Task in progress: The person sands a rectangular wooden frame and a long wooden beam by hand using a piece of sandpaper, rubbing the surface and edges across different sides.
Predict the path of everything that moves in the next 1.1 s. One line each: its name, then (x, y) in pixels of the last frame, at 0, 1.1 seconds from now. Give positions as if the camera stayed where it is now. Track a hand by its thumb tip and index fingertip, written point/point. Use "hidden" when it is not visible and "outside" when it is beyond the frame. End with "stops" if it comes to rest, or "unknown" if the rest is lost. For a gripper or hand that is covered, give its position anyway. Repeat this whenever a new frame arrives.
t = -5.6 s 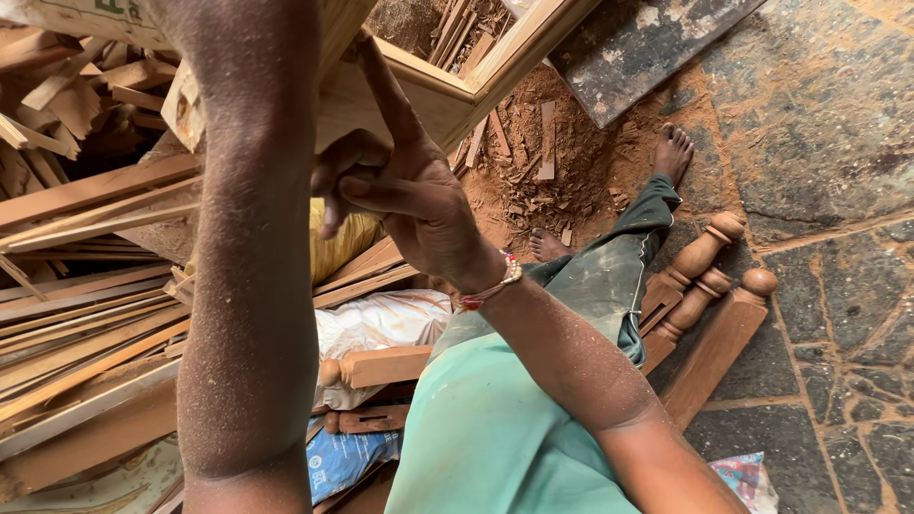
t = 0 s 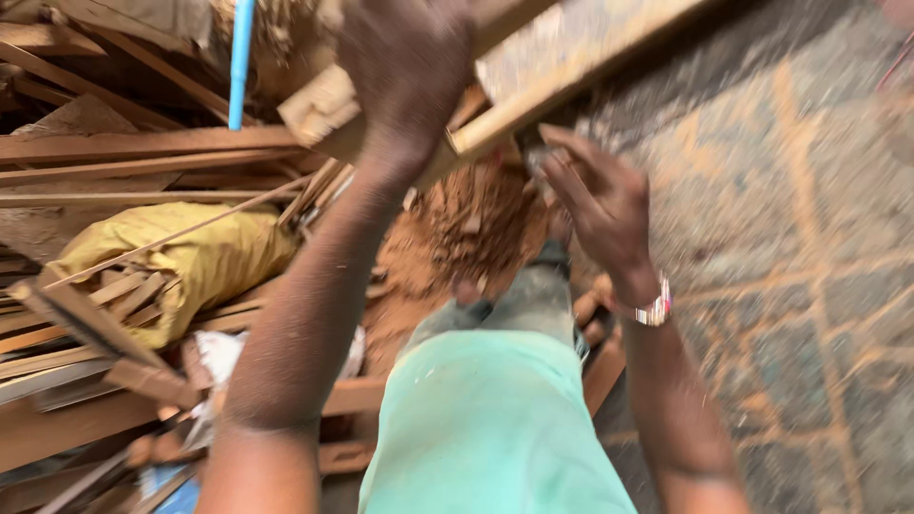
dark sandpaper piece: (536, 154) (729, 120)
right hand: (548, 165)/(550, 129) (744, 148)/(734, 111)

